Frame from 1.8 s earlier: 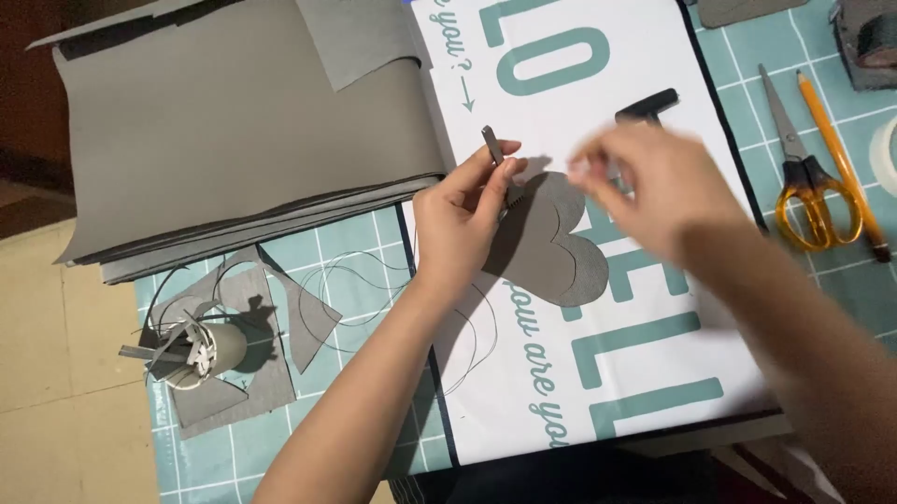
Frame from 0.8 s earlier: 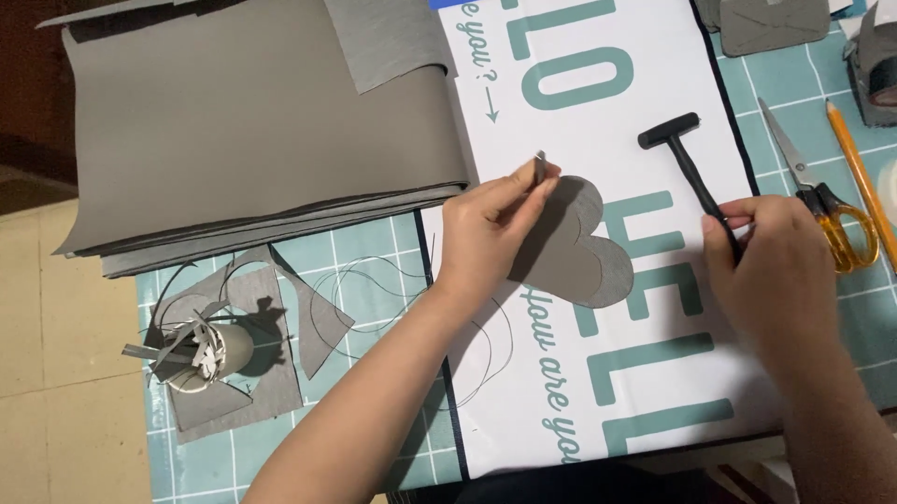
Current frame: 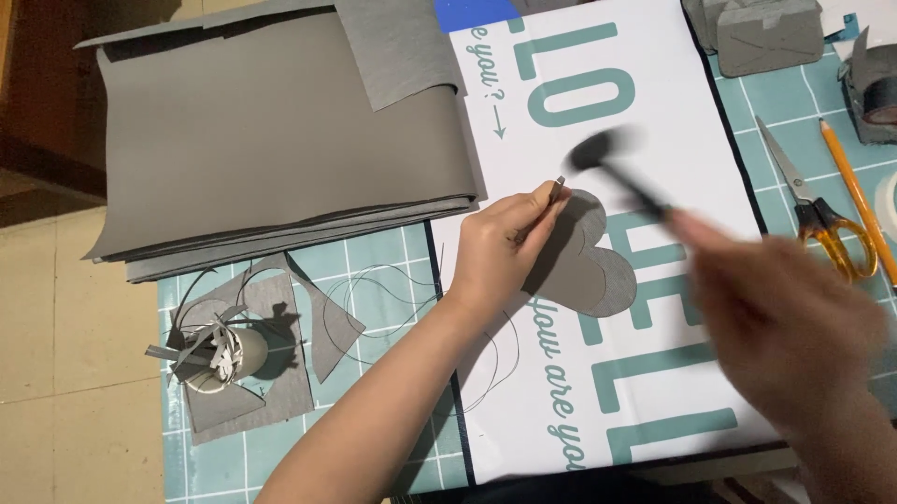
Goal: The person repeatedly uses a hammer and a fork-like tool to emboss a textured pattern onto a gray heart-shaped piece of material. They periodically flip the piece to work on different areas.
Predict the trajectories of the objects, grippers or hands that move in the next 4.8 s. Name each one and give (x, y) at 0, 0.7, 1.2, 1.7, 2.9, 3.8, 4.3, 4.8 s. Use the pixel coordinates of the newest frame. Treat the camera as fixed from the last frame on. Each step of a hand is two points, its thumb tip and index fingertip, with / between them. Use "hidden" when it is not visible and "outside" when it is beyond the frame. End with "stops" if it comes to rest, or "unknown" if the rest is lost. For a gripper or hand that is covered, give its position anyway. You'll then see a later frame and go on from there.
small black hammer: (642, 196) (652, 169) (610, 206) (618, 200) (758, 179) (613, 205) (612, 206) (635, 196)
right hand: (691, 254)/(682, 245) (681, 234)/(699, 280) (665, 264)/(653, 224) (682, 257)/(663, 211) (786, 290)/(806, 228) (666, 272)/(645, 227) (674, 265)/(651, 233) (689, 254)/(674, 221)

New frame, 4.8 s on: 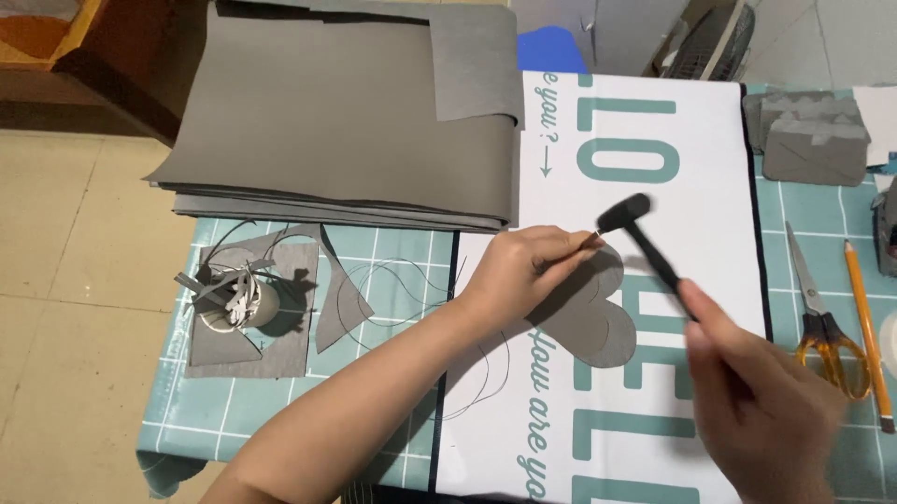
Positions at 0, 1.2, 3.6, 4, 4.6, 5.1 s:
small black hammer: (659, 262) (648, 266) (728, 306) (728, 306) (728, 306) (743, 283)
right hand: (694, 329)/(687, 295) (693, 336)/(684, 321) unknown

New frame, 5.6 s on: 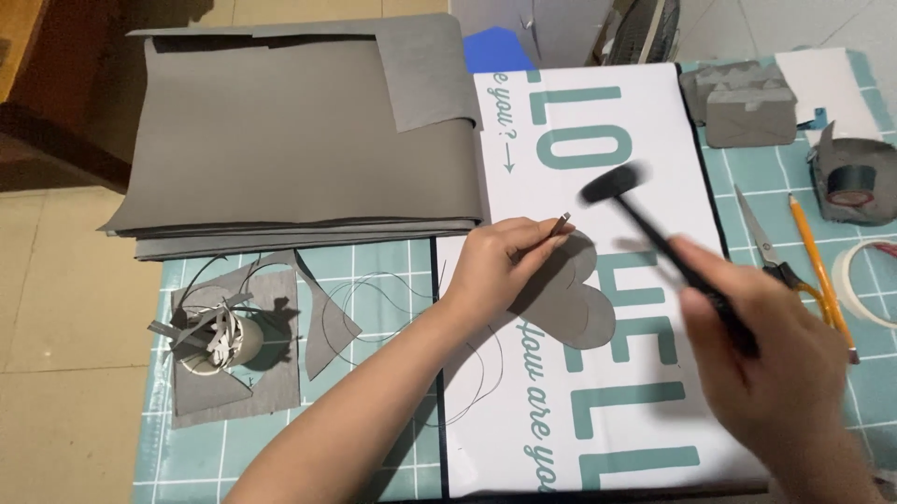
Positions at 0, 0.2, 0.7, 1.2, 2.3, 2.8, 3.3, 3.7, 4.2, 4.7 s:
small black hammer: (662, 245) (635, 247) (687, 225) (755, 224) (630, 250) (621, 252) (621, 248) (701, 209) (683, 238) (683, 238)
left hand: (558, 243)/(570, 227) (558, 244)/(569, 230) (558, 244)/(569, 230) (558, 244)/(569, 227) (559, 243)/(569, 229) (558, 242)/(568, 227) (558, 242)/(567, 228) (557, 243)/(567, 224) (559, 244)/(567, 229) (516, 315)/(539, 288)
right hand: (692, 298)/(691, 249) (677, 294)/(668, 247) (709, 295)/(711, 255) (722, 297)/(720, 259) (668, 301)/(666, 259) (671, 310)/(672, 269) (668, 303)/(664, 263) (717, 264)/(719, 225) (618, 250)/(632, 210) (549, 251)/(546, 240)

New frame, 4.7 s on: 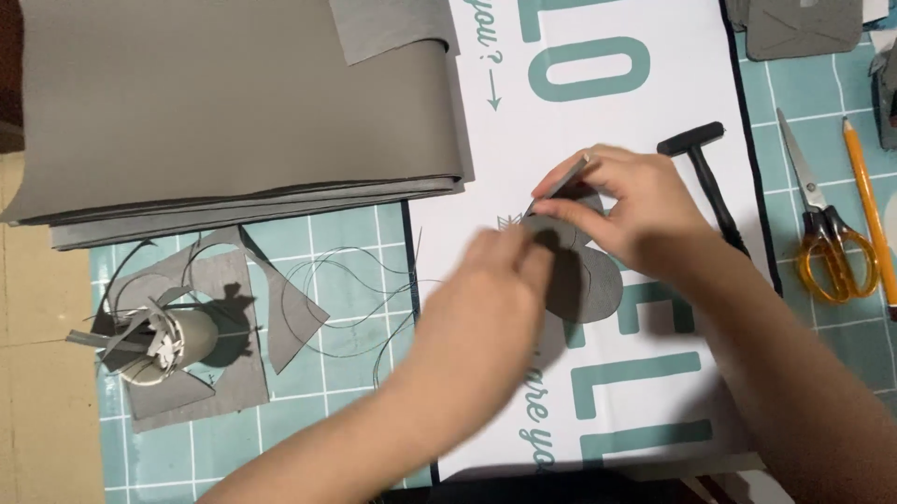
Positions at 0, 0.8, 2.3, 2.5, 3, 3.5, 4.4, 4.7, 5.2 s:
fork-like metal stitching chisel: (558, 183) (592, 119) (545, 141) (535, 153) (529, 162) stops
gray layered heart-shaped piece: (575, 266) (571, 244) (570, 253) stops
left hand: (505, 290)/(533, 257) (556, 295)/(550, 247) (580, 315)/(567, 261) (581, 313)/(568, 261) (574, 306)/(568, 259) (580, 302)/(567, 260) stops
right hand: (544, 211)/(540, 196) (578, 142)/(573, 139) (545, 183)/(538, 165) (538, 188)/(541, 169) (530, 197)/(534, 179) (528, 198)/(531, 176) (527, 194)/(535, 181) stops

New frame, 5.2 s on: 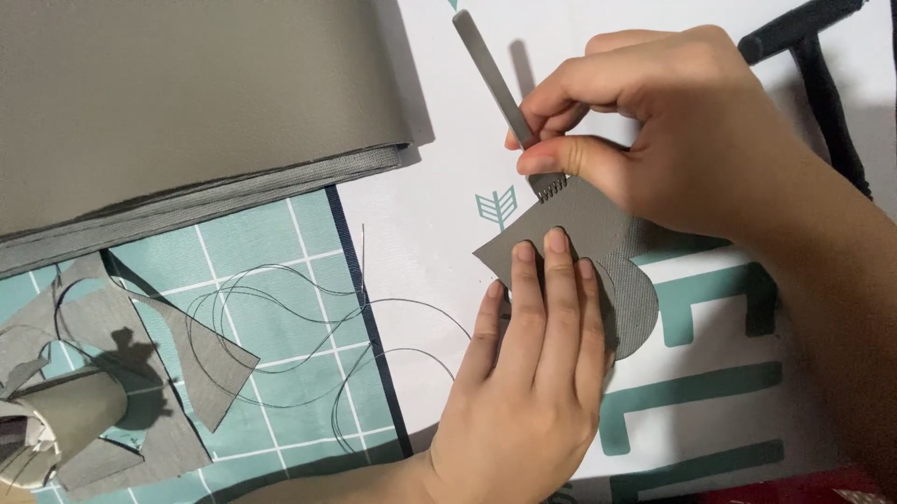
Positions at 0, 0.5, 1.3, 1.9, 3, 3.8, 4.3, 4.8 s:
small black hammer: (824, 105) (824, 105) (824, 105) (816, 118) (822, 164) (886, 128) (756, 126) (845, 97)
fork-like metal stitching chisel: (506, 105) (500, 112) (499, 104) (612, 176) (588, 109) (591, 114) (584, 124) (582, 125)
left hand: (601, 344)/(582, 266) (600, 345)/(585, 265) (549, 139)/(521, 90) (600, 201)/(613, 170) (583, 154)/(596, 119) (585, 149)/(598, 135) (583, 154)/(596, 141) (583, 155)/(592, 149)
right hand: (512, 162)/(531, 140) (518, 165)/(532, 152) (535, 165)/(538, 159) (799, 202)/outside outside outside outside outside

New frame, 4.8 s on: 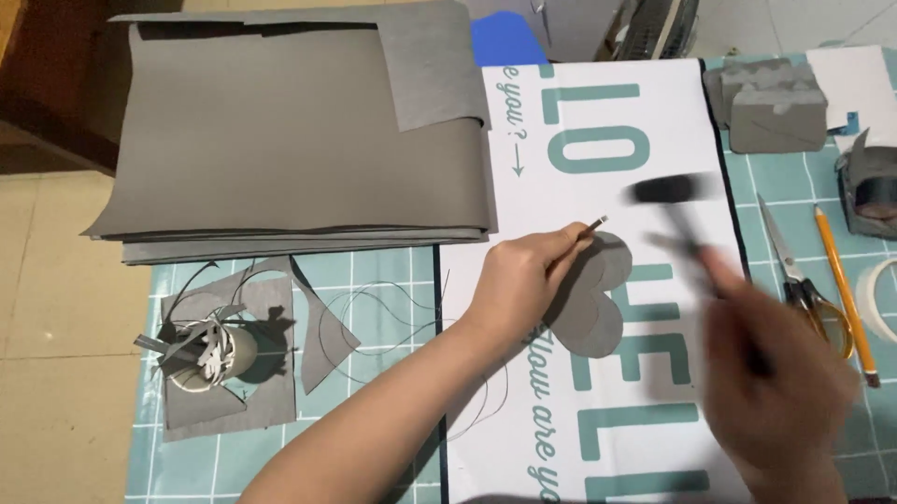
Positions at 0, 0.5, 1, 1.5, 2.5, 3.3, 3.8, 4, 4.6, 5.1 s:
small black hammer: (697, 246) (790, 237) (647, 259) (658, 256) (662, 254) (670, 261) (681, 263) (671, 260) (671, 263) (827, 260)
right hand: (720, 308)/(723, 270) (762, 304)/(757, 262) (668, 315)/(670, 263) (666, 306)/(674, 275) (705, 310)/(705, 275) (703, 315)/(708, 283) (699, 312)/(706, 283) (705, 313)/(711, 282) (692, 313)/(698, 282) (793, 329)/(806, 292)

